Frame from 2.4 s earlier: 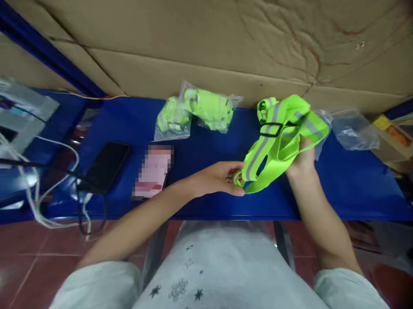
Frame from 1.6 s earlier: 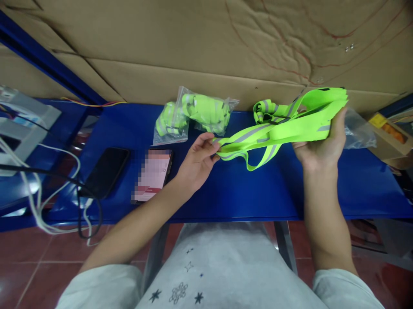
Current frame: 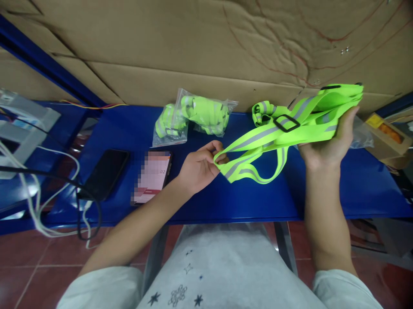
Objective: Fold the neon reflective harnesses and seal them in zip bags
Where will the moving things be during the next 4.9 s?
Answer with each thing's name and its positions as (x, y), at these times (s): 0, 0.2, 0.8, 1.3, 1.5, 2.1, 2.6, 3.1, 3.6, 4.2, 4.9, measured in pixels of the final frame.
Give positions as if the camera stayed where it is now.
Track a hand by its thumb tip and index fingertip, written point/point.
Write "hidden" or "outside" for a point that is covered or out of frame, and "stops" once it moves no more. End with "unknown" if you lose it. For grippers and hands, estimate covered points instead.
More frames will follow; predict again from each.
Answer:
neon reflective harness with black buckles: (290, 131) (274, 137) (241, 183) (231, 180) (230, 178) (235, 173) (236, 187) (236, 181) (237, 179) (233, 174) (243, 163)
left hand: (220, 159)/(218, 149) (227, 156)/(228, 156) (252, 193)/(255, 167) (249, 188)/(249, 188) (245, 182)/(249, 181) (243, 181)/(243, 176) (248, 200)/(251, 192) (256, 189)/(251, 182) (253, 195)/(249, 194) (246, 191)/(245, 177) (251, 188)/(249, 165)
right hand: (356, 101)/(338, 98) (316, 110)/(298, 110) (241, 178)/(237, 150) (233, 150)/(236, 156) (233, 150)/(236, 143) (235, 147)/(239, 146) (238, 152)/(234, 148) (240, 158)/(239, 147) (245, 145)/(243, 140) (241, 150)/(236, 146) (235, 165)/(240, 141)

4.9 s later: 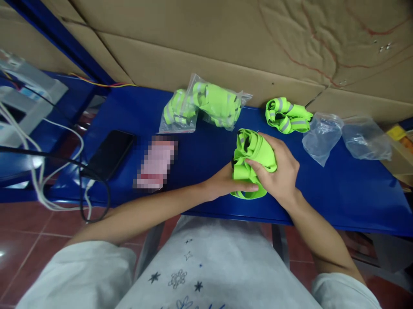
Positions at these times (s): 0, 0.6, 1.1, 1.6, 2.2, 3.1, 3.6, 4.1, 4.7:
neon reflective harness with black buckles: (252, 161) (267, 153) (256, 162) (261, 179) (252, 157) (233, 173) (243, 166) (248, 164) (243, 170)
left hand: (257, 188)/(256, 164) (233, 171)/(241, 169) (261, 188)/(254, 142) (252, 175)/(246, 163) (243, 161)/(239, 154) (237, 170)/(241, 158) (242, 191)/(255, 147) (250, 186)/(261, 157) (252, 173)/(251, 157)
right hand: (245, 162)/(254, 137) (281, 135)/(270, 137) (257, 172)/(260, 148) (263, 176)/(261, 155) (258, 153)/(254, 157) (235, 193)/(226, 175) (240, 181)/(245, 157) (238, 182)/(259, 137) (242, 159)/(242, 155)

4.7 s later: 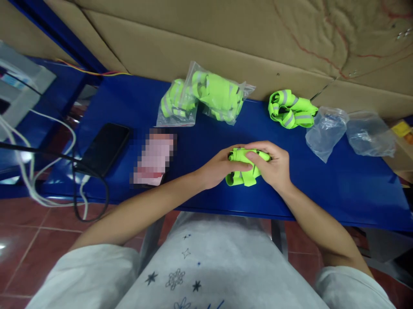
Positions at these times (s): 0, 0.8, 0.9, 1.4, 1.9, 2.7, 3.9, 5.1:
neon reflective harness with black buckles: (245, 167) (242, 149) (241, 146) (237, 149) (242, 155) (240, 146) (236, 142) (232, 131)
clear zip bag: (326, 132) (360, 123) (363, 122) (277, 160) (273, 150) (261, 124) (255, 111) (264, 105)
left hand: (255, 170)/(254, 153) (248, 154)/(244, 134) (244, 149)/(242, 128) (243, 155)/(242, 135) (248, 160)/(243, 143) (240, 157)/(242, 140) (241, 142)/(229, 131) (231, 127)/(228, 125)

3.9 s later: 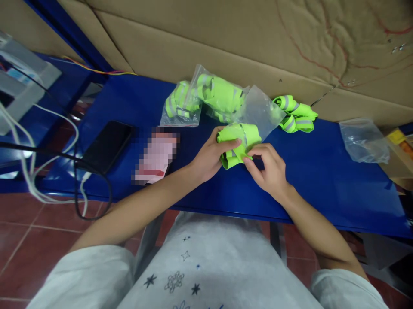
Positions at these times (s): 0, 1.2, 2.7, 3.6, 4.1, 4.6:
neon reflective harness with black buckles: (239, 143) (235, 133) (249, 140) (249, 137) (250, 133) (249, 172)
clear zip bag: (259, 114) (269, 108) (250, 127) (251, 133) (253, 138) (258, 164)
left hand: (245, 143)/(233, 133) (235, 128)/(232, 127) (249, 145)/(239, 139) (244, 142)/(236, 146) (250, 170)/(249, 163) (262, 185)/(263, 138)
right hand: (248, 160)/(248, 157) (241, 156)/(243, 156) (250, 148)/(262, 145) (251, 150)/(260, 141) (260, 147)/(264, 140) (310, 156)/(265, 145)

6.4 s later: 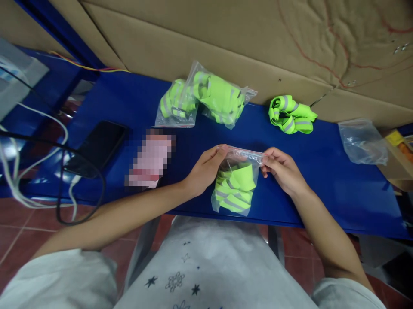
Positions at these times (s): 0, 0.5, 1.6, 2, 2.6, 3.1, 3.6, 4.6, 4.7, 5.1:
neon reflective harness with black buckles: (234, 188) (234, 187) (236, 190) (237, 194) (236, 202) (238, 195) (239, 198) stops
clear zip bag: (236, 180) (236, 179) (237, 185) (237, 191) (235, 200) (238, 193) (238, 195) stops
left hand: (232, 144)/(241, 153) (230, 144)/(241, 152) (239, 153)/(240, 156) (243, 163)/(235, 164) (244, 168)/(242, 171) (234, 161)/(237, 164) (241, 168)/(238, 157) (240, 166)/(240, 165) (239, 166)/(239, 164) (237, 163)/(237, 164)
right hand: (261, 158)/(265, 161) (263, 159)/(264, 161) (250, 156)/(250, 159) (249, 161)/(247, 160) (246, 170)/(243, 168) (251, 164)/(246, 165) (250, 167)/(246, 163) (249, 169)/(245, 168) stops

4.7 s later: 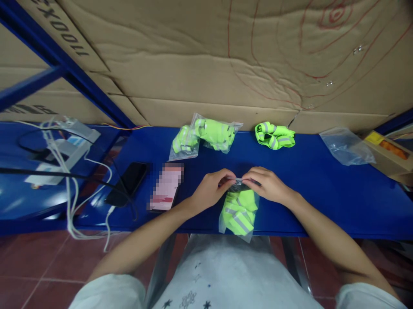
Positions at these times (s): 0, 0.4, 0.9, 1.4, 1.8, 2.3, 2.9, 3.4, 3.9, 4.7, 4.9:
neon reflective harness with black buckles: (239, 211) (239, 212) (241, 216) (242, 218) (239, 214) (235, 204) (233, 200) (248, 185) (278, 156) (295, 154) (287, 155)
clear zip bag: (239, 209) (239, 210) (241, 214) (241, 216) (239, 212) (236, 201) (234, 196) (250, 178) (291, 153) (301, 154) (295, 154)
smaller bagged neon harness: (184, 142) (184, 142) (184, 142) (184, 142) (184, 142) (184, 142) (184, 142) (184, 142) (187, 140) (196, 142) (195, 143)
left hand: (235, 182)/(236, 180) (233, 180)/(234, 181) (237, 185)/(238, 186) (237, 187)/(237, 188) (236, 183)/(238, 183) (233, 174)/(233, 175) (227, 167)/(230, 168) (228, 172)/(228, 160) (190, 157)/(188, 153) (212, 159)/(212, 154) (216, 164)/(212, 156)
right hand: (244, 184)/(242, 183) (245, 183)/(243, 182) (241, 187)/(241, 186) (241, 189)/(240, 188) (245, 184)/(244, 185) (246, 180)/(247, 178) (248, 173)/(249, 174) (265, 159)/(266, 160) (274, 154)/(271, 149) (260, 161)/(260, 154) (276, 156)/(287, 141)

